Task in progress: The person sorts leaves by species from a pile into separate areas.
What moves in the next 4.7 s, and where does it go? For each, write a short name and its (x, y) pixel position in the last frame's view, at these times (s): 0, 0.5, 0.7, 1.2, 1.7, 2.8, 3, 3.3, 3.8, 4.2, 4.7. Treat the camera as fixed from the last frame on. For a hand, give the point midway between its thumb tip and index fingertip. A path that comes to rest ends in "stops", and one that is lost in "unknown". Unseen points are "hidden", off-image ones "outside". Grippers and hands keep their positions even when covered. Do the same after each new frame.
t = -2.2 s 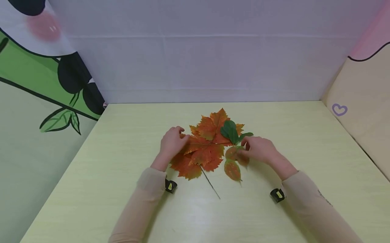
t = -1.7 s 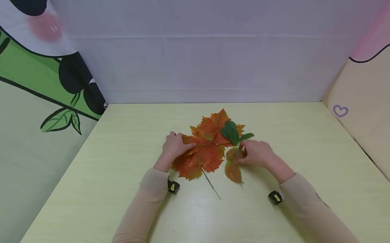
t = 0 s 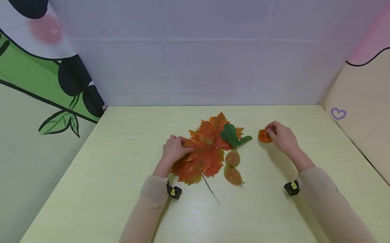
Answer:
small orange oval leaf: (265, 136) (273, 130) (277, 128) (289, 128) (291, 127) (295, 124) stops
right hand: (261, 130) (272, 124) (276, 122) (286, 123) unknown

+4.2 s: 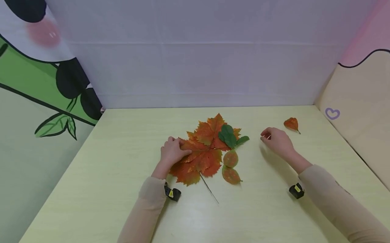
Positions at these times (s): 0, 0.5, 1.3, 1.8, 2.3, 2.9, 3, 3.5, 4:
small orange oval leaf: (230, 159) (230, 159) (230, 159) (228, 159) (229, 159) (229, 159) (230, 160) (232, 161) (245, 158)
right hand: (256, 137) (233, 149) (219, 162) (221, 164) (223, 164) (225, 166) (225, 166) (230, 165) (242, 159)

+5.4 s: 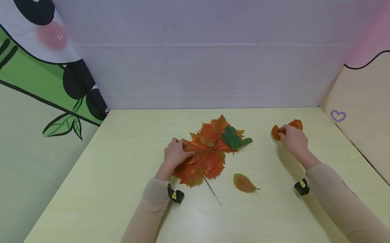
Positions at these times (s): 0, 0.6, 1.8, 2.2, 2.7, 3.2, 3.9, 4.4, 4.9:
small orange oval leaf: (277, 133) (284, 126) (290, 124) stops
right hand: (274, 133) (282, 126) (290, 124) (293, 125) (277, 135) (262, 149) (241, 176) (237, 186) (238, 183)

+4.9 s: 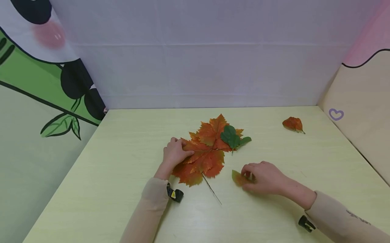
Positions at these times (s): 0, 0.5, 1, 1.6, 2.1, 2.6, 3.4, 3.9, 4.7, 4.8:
orange-green oval leaf: (240, 179) (243, 171) (255, 156) (268, 137) (278, 126) (282, 124) (285, 123) stops
right hand: (237, 182) (241, 174) (252, 157) (264, 138) (274, 126) (278, 122) (283, 121) (271, 123) (241, 143) (240, 143)

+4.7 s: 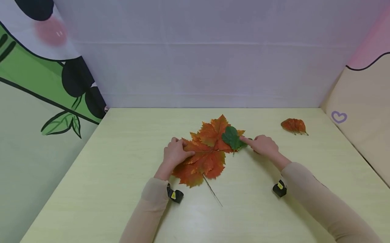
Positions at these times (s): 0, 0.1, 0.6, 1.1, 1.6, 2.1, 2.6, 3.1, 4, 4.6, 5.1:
narrow green leaf: (245, 143) (247, 141) (248, 142) (260, 140) (283, 140) (302, 140) (309, 142) stops
green oval leaf: (235, 144) (235, 144) (235, 144) (235, 144) (235, 144) (235, 144) (235, 144) (235, 144) (235, 144) (240, 140) (251, 138)
right hand: (243, 145) (242, 144) (247, 141) (260, 140) (283, 140) (303, 141) (311, 143) (288, 134) (233, 141) (236, 138) (248, 134)

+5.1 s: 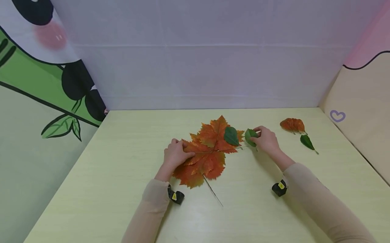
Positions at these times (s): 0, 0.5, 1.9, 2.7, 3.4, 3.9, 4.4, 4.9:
green oval leaf: (250, 138) (270, 141) (298, 143) stops
green oval leaf: (231, 136) (231, 136) (231, 136) (231, 136) (231, 136) (231, 136) (235, 134) (257, 131)
right hand: (247, 134) (265, 138) (296, 143) (265, 133) (232, 140) (230, 142) (233, 135) (254, 132)

